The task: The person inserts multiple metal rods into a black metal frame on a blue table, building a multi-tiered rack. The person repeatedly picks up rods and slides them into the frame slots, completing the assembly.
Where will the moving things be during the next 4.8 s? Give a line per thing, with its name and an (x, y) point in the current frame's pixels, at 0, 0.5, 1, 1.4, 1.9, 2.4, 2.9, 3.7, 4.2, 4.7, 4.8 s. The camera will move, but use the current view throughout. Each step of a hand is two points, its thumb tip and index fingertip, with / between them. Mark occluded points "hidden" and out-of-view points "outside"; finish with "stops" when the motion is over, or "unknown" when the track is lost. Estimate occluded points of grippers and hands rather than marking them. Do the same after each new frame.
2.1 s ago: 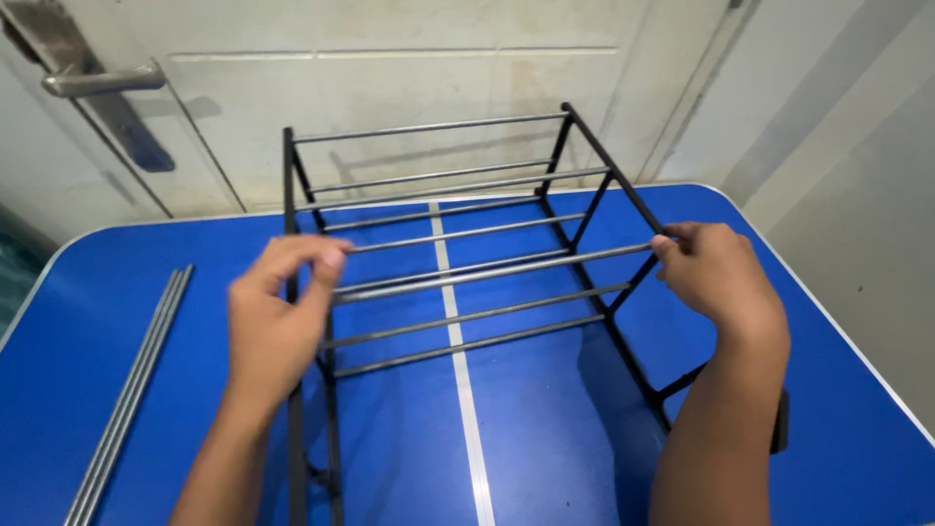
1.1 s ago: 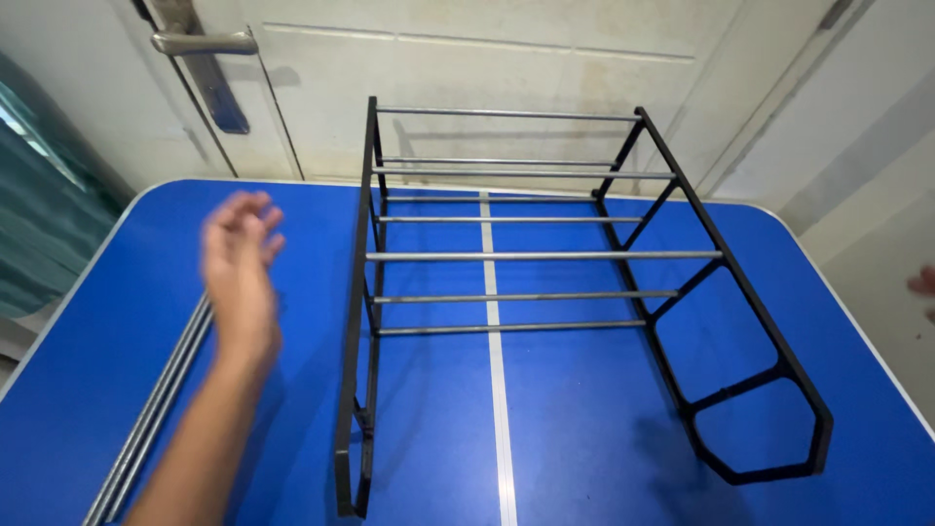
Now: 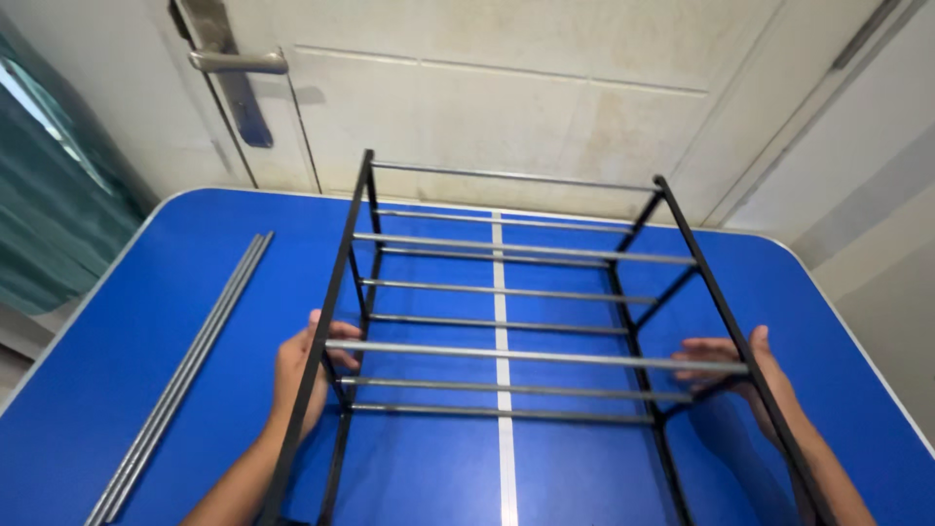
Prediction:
black metal rack frame with silver crossbars: (511, 343) (516, 334) (515, 364) (517, 359) (519, 368) (518, 380) (520, 367) (528, 328) (528, 331) (531, 305) (531, 308)
left hand: (318, 320)/(354, 335) (331, 251)/(358, 225) (323, 292)/(352, 294) (315, 184)/(360, 176) (379, 257)/(377, 243) (382, 263)/(373, 249) (339, 235)/(354, 268) (330, 232)/(347, 233) (338, 261)/(358, 267) (341, 265)/(358, 278) (340, 265)/(358, 278)
right hand: (764, 331)/(690, 345) (747, 306)/(699, 264) (711, 326)/(657, 316) (742, 218)/(688, 198) (656, 277)/(627, 267) (658, 277)/(636, 264) (727, 255)/(703, 282) (763, 267)/(724, 257) (770, 286)/(740, 275) (792, 297)/(759, 273) (793, 301)/(758, 273)

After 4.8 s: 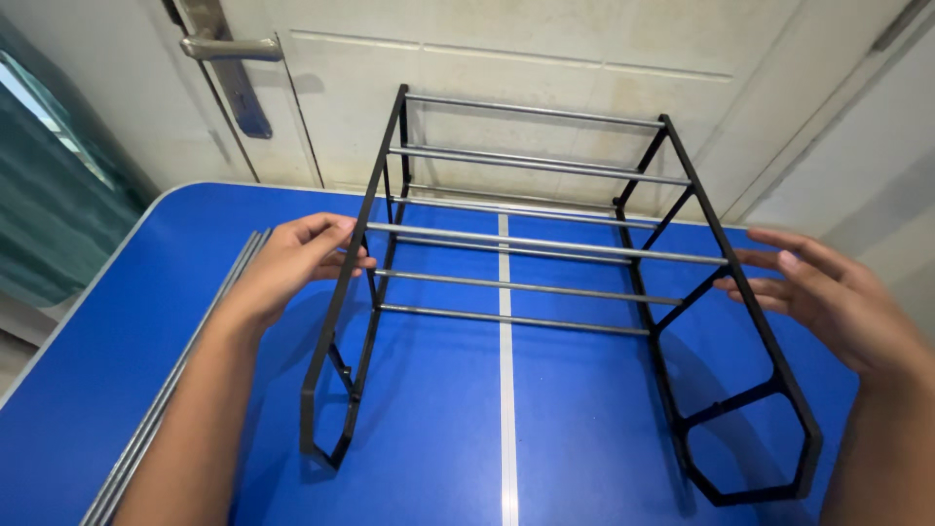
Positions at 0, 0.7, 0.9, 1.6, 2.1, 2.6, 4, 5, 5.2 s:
silver metal rod: (180, 389) (180, 389) (180, 389) (247, 352) (316, 351) (469, 386) (536, 378) (531, 389) (531, 392)
left hand: (347, 219)/(363, 235) (295, 295)/(259, 269) (284, 338)/(234, 310) (242, 351)/(241, 320) (298, 411)/(310, 380) (403, 422)/(427, 391) (356, 396)/(364, 377) (360, 399)/(356, 395) (366, 400)/(356, 397)
right hand: (782, 255)/(750, 234) (856, 353)/(820, 288) (827, 411)/(784, 340) (719, 414)/(680, 360) (543, 438)/(543, 403) (528, 407)/(500, 376) (527, 379)/(531, 379) (516, 397)/(526, 387) (517, 399)/(526, 387)

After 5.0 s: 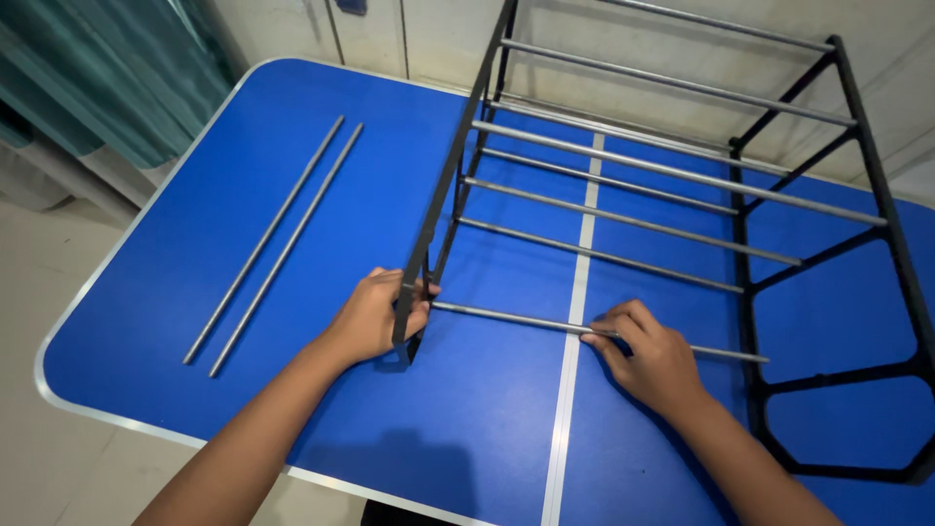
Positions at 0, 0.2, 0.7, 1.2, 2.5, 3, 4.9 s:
silver metal rod: (596, 332) (598, 335) (597, 333) (589, 336) (596, 343) (597, 344) (591, 353)
silver metal rod: (288, 248) (288, 248) (288, 248) (288, 248) (288, 248) (288, 248) (314, 256)
left hand: (424, 310)/(420, 305) (429, 311)/(419, 307) (442, 302)/(439, 296) (458, 310)/(457, 281) (448, 305)/(453, 285) (450, 302)/(452, 286) (311, 244)/(302, 229)
right hand: (584, 339)/(597, 331) (586, 341)/(598, 332) (592, 348)/(596, 329) outside (775, 394)/(773, 377) (776, 397)/(771, 379) unknown

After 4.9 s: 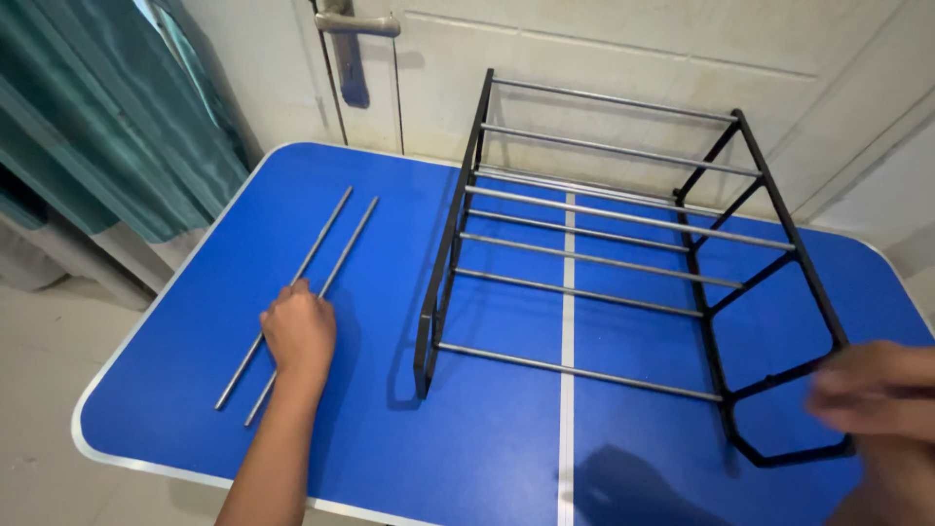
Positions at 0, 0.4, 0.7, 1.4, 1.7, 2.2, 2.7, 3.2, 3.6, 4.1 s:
silver metal rod: (313, 310) (371, 258) (434, 368) (529, 361) (636, 268) (621, 331) (610, 342) (596, 360) (592, 361) (580, 360)
left hand: (312, 297)/(303, 284) (336, 296)/(330, 285) (390, 383)/(400, 375) (422, 360)/(413, 363) (372, 313)/(351, 301) (438, 332)/(433, 293) (441, 334)/(442, 312) (441, 335)/(442, 317) (441, 337)/(441, 330) (443, 337)/(441, 330)

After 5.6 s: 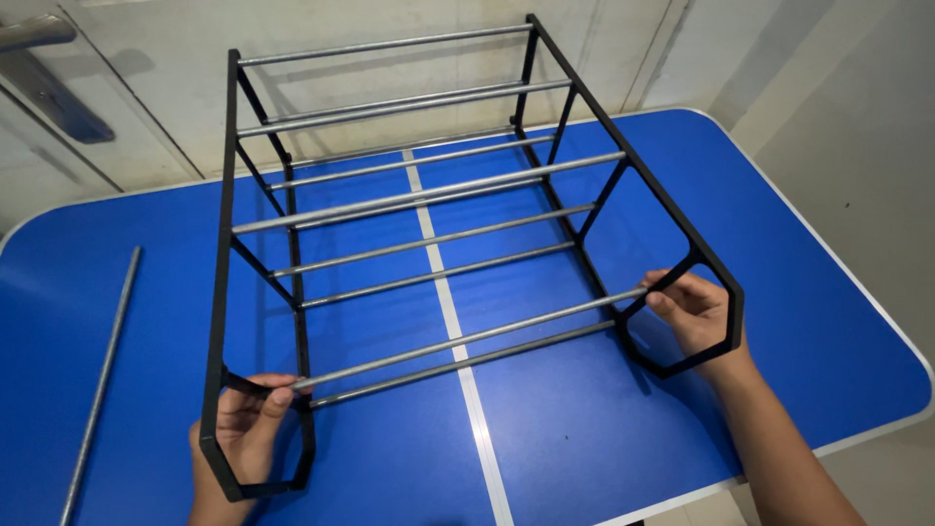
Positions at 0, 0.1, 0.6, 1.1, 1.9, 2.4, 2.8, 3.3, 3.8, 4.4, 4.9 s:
black metal rack frame with silver crossbars: (435, 222) (436, 221) (436, 223) (434, 225) (431, 229) (423, 235) stops
silver metal rod: (104, 392) (104, 392) (104, 392) (104, 392) (104, 392) (104, 392) (91, 405) (347, 380) (453, 318) (460, 311) (459, 313)
left hand: (287, 387)/(287, 377) (287, 387)/(288, 377) (288, 388)/(290, 377) (287, 390)/(289, 379) (254, 393)/(281, 368) (126, 414)/(61, 401) (79, 416)/(72, 394) (279, 447)/(276, 423) (198, 429)/(191, 416) (241, 391)/(222, 357) (239, 387)/(231, 355)
right hand: (650, 294)/(647, 279) (649, 294)/(647, 279) (650, 292)/(646, 284) (644, 294)/(643, 282) (651, 293)/(640, 275) (744, 283)/(733, 274) (750, 289)/(734, 281) (480, 401)/(460, 407) (461, 330)/(451, 317) (465, 319)/(459, 307) (466, 322)/(458, 310)

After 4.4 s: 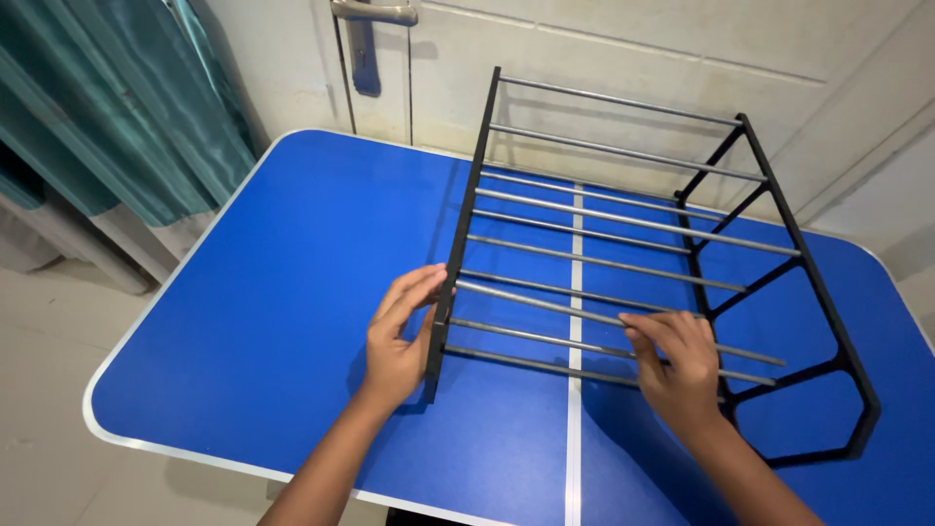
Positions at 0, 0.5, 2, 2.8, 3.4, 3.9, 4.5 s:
black metal rack frame with silver crossbars: (606, 248) (606, 248) (623, 251) (628, 250) (628, 249) (633, 255) (623, 249)
silver metal rod: (617, 321) (614, 323) (654, 336) (646, 330) (643, 327) (634, 328) (635, 317)
left hand: (440, 304)/(442, 273) (442, 301)/(446, 274) (469, 293)/(474, 284) (468, 290)/(469, 283) (470, 292)/(471, 283) (475, 296)/(474, 268) (430, 310)/(440, 275)
right hand: (625, 328)/(625, 315) (624, 330)/(623, 317) (836, 377)/(880, 344) (897, 391)/(898, 375) (890, 391)/(890, 379) (906, 407)/(868, 361) (737, 437)/(737, 428)

